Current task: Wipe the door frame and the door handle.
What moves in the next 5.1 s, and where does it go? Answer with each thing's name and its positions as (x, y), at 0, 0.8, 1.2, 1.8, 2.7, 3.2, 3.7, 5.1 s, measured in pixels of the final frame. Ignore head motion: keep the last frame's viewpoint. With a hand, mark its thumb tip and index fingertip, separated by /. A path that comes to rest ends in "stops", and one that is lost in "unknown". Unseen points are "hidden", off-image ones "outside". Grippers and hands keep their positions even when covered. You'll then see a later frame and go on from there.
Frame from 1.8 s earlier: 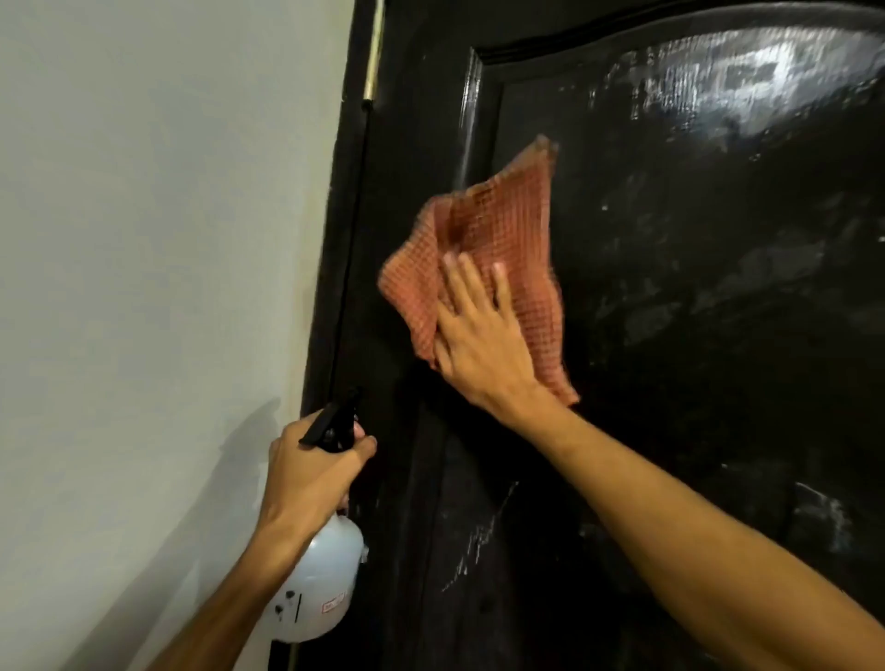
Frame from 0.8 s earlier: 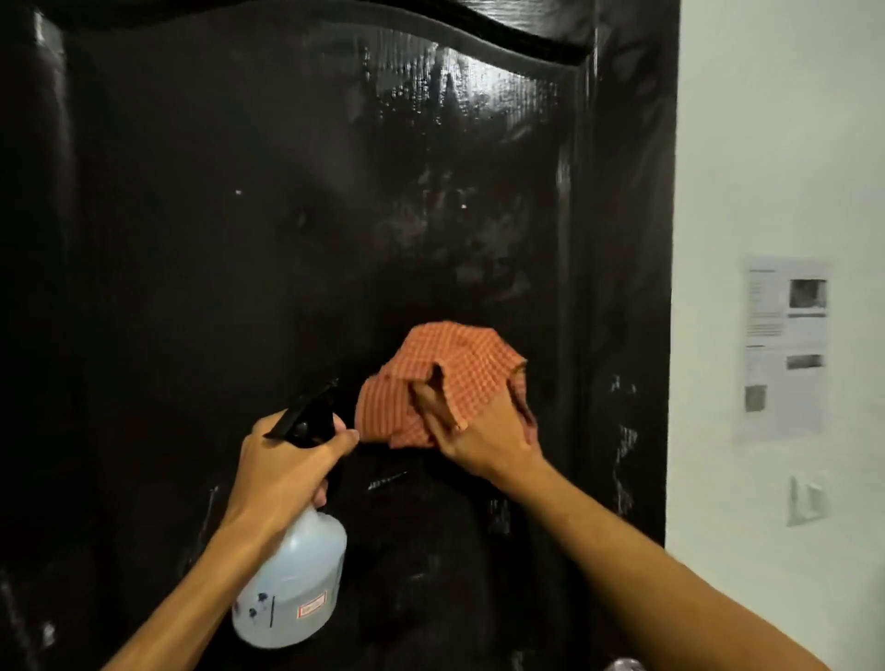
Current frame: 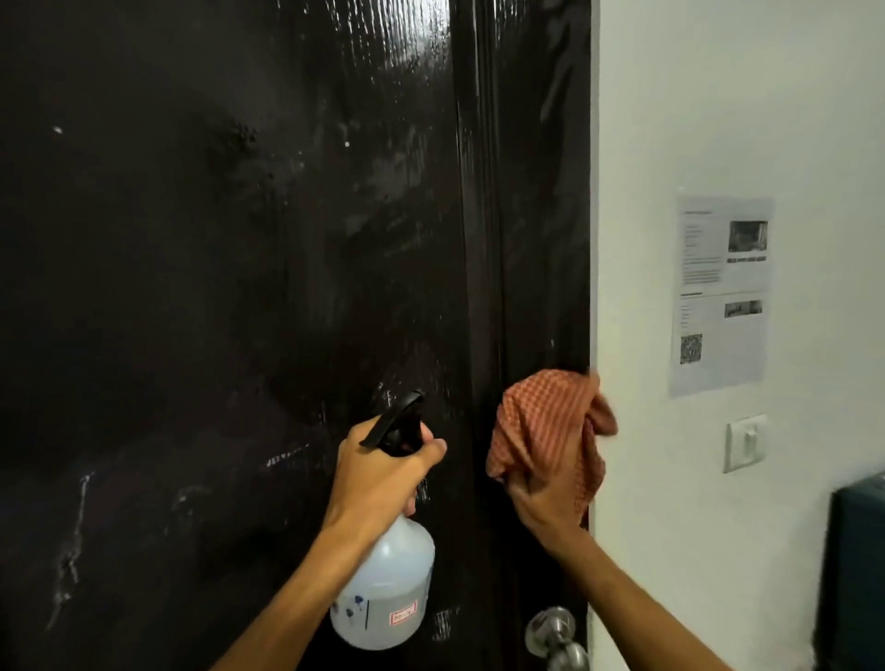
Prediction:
orange checkered cloth: (550, 429) (408, 443) (285, 468) outside outside (107, 619) (216, 603) (480, 452)
translucent spray bottle with black trigger: (386, 553) (246, 642) outside outside outside outside outside outside
left hand: (439, 443)/(430, 447) (302, 506)/(289, 524) (142, 555)/(115, 576) outside outside outside outside (419, 581)/(408, 594)
right hand: (506, 454)/(535, 395) (364, 492)/(353, 459) (242, 575)/(249, 553) outside outside outside (222, 663)/(170, 625) (459, 498)/(461, 459)

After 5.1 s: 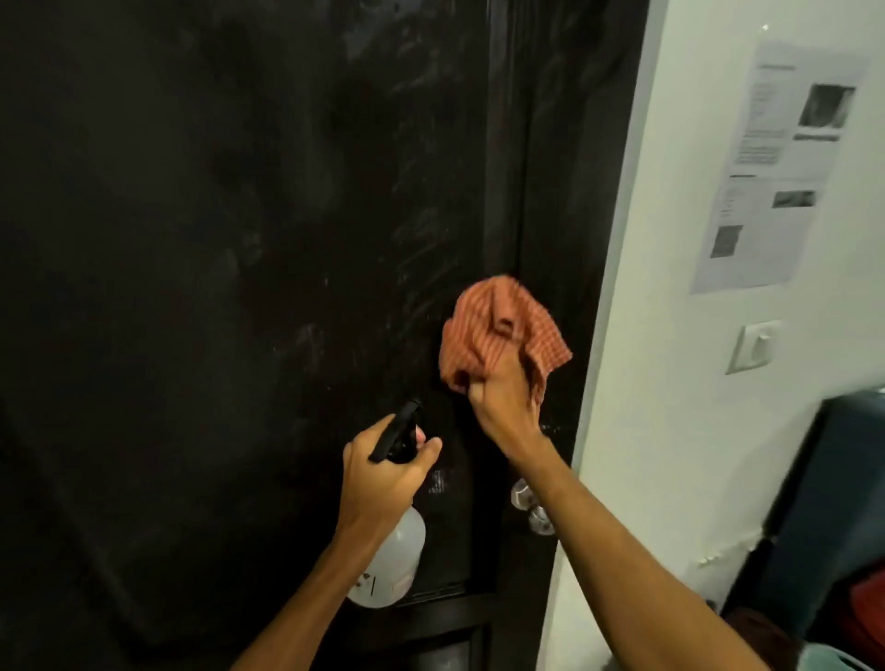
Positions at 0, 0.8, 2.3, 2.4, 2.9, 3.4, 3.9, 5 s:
orange checkered cloth: (501, 332) (563, 398) (350, 260) (239, 253) (325, 261) (278, 19) outside outside
translucent spray bottle with black trigger: (389, 533) (441, 530) (139, 510) (117, 491) (124, 420) (2, 307) outside (173, 260)
left hand: (434, 440)/(422, 449) (485, 444)/(475, 451) (194, 386)/(178, 406) (176, 367)/(154, 382) (179, 294)/(161, 310) (39, 149)/(27, 172) outside (222, 114)/(208, 137)
right hand: (476, 373)/(480, 338) (508, 415)/(509, 415) (271, 279)/(280, 259) (166, 329)/(174, 307) (290, 283)/(294, 251) (205, 37)/(225, 14) outside outside

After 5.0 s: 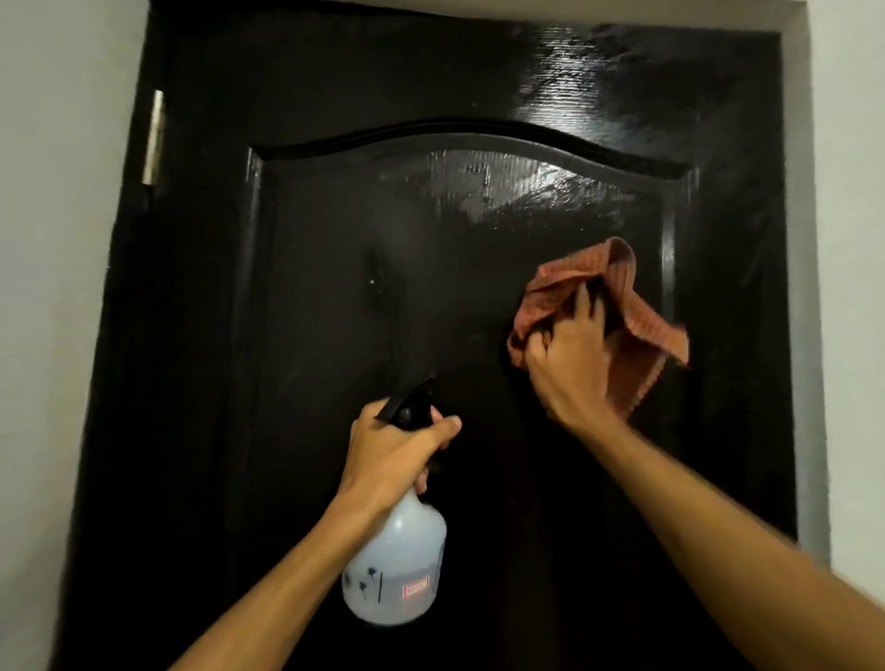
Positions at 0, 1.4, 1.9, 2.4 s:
orange checkered cloth: (597, 315) (559, 653) outside outside
translucent spray bottle with black trigger: (397, 530) outside outside outside
left hand: (455, 420)/(439, 432) outside outside outside
right hand: (535, 328)/(538, 319) (508, 659)/(524, 625) unknown

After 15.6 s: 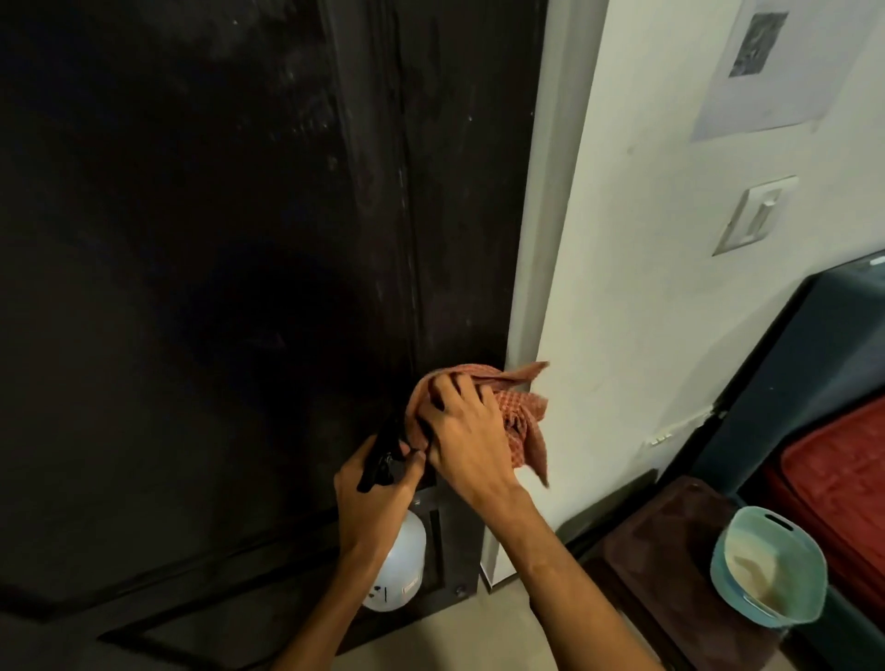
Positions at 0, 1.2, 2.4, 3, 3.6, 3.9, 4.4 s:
orange checkered cloth: (487, 408) (467, 440) (473, 400) (475, 330) (445, 427) (451, 471) (494, 397)
translucent spray bottle with black trigger: (393, 537) (400, 541) (397, 550) (395, 526) (353, 543) (348, 549) (357, 542)
left hand: (424, 459)/(409, 440) (432, 453)/(426, 441) (428, 461)/(421, 454) (426, 437)/(416, 439) (380, 456)/(372, 447) (372, 463)/(364, 457) (388, 458)/(373, 449)
right hand: (420, 428)/(421, 412) (489, 426)/(493, 409) (442, 404)/(427, 389) (430, 345)/(438, 295) (434, 489)/(417, 419) (490, 456)/(494, 439) (469, 404)/(467, 377)

